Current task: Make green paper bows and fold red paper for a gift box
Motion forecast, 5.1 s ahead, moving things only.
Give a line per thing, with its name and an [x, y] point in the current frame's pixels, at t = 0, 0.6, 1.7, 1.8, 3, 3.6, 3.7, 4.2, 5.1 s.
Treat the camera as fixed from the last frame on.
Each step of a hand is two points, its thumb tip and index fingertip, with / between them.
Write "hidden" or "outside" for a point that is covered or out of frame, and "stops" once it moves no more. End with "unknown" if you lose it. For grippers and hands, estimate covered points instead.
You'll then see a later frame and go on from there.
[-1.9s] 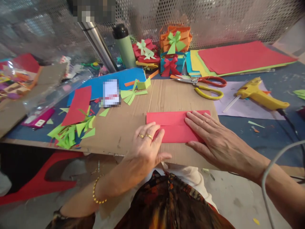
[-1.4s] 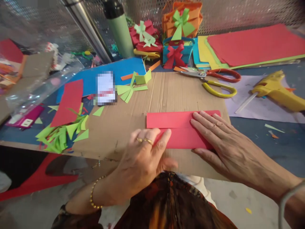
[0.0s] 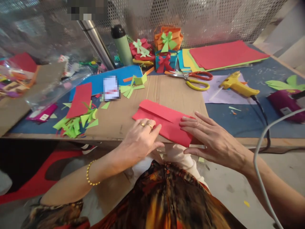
left hand: [162, 142]/[160, 126] [170, 149]/[169, 120] [166, 148]/[169, 120] unknown
right hand: [182, 151]/[178, 130] [182, 148]/[177, 132] [186, 147]/[185, 134] [187, 147]/[184, 133] [185, 144]/[185, 134] [168, 150]/[170, 132] [163, 151]/[167, 130] [165, 149]/[167, 127] [167, 147]/[167, 127]

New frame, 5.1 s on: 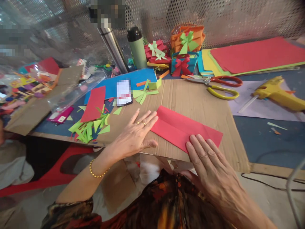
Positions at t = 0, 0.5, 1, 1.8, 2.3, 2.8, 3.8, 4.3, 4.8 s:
creased red paper sheet: [185, 131] [185, 131] [192, 131] stops
left hand: [159, 147]/[159, 115] [160, 158]/[161, 130] [170, 165]/[166, 133] [178, 172]/[174, 130] [180, 171]/[176, 131] [179, 167]/[179, 131] [191, 170]/[186, 129] [192, 165]/[190, 128] [192, 165]/[189, 128]
right hand: [184, 165]/[186, 143] [185, 166]/[187, 144] [195, 166]/[197, 143] [196, 164]/[197, 143] [196, 165]/[196, 143] [186, 167]/[188, 146] [189, 164]/[186, 145] [187, 162]/[184, 144] [188, 163]/[184, 144]

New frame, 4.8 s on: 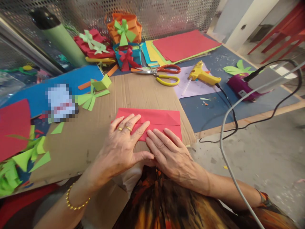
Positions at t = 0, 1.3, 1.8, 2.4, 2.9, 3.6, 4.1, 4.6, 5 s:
left hand: [154, 158]/[147, 122] [154, 162]/[147, 123] [156, 163]/[148, 123] [149, 166]/[141, 136] [150, 166]/[138, 136] [151, 162]/[142, 140] [147, 158]/[139, 140] [145, 156]/[138, 140] [144, 156]/[137, 140]
right hand: [153, 157]/[146, 140] [168, 156]/[169, 135] [149, 163]/[147, 130] [150, 157]/[147, 129] [153, 153]/[148, 130] [152, 154]/[147, 134] [152, 153]/[147, 133] [151, 153]/[147, 133] [153, 152]/[147, 133]

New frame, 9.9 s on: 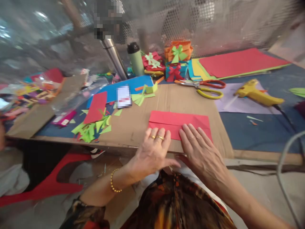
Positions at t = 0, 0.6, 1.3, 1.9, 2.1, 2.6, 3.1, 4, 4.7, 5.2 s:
left hand: [183, 162]/[172, 130] [181, 164]/[180, 124] [173, 162]/[170, 124] [188, 160]/[179, 121] [196, 164]/[185, 122] [170, 153]/[165, 122] [170, 155]/[164, 122] [170, 151]/[165, 122] [204, 149]/[186, 117] [202, 146]/[179, 118]
right hand: [182, 149]/[179, 130] [196, 157]/[203, 132] [179, 157]/[182, 129] [179, 154]/[182, 129] [179, 154]/[183, 129] [183, 150]/[182, 129] [210, 163]/[214, 136] [201, 132]/[198, 116] [187, 140]/[181, 119] [188, 141]/[183, 119]

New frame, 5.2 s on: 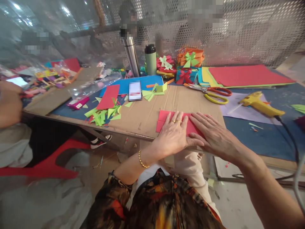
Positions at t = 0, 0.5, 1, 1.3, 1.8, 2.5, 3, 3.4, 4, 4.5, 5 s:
creased red paper sheet: [181, 124] [181, 124] [182, 125] [186, 124] [182, 123] [191, 123] [191, 119] [198, 115] [187, 118] [186, 120] [184, 121]
left hand: [204, 142]/[185, 116] [176, 127]/[155, 110] [200, 141]/[182, 115] [199, 139]/[183, 114] [192, 136]/[182, 115] [178, 122]/[185, 106] [205, 148]/[202, 126] [202, 151]/[206, 129] [158, 127]/[163, 135] [152, 124]/[167, 123] [152, 138]/[167, 122]
right hand: [190, 136]/[188, 116] [190, 134]/[188, 117] [192, 135]/[190, 117] [217, 126]/[223, 110] [194, 135]/[192, 115] [203, 127]/[203, 126] [206, 110]/[205, 116] [212, 108]/[209, 114] [206, 117]/[201, 103] [214, 119]/[199, 121] [209, 121]/[200, 122]

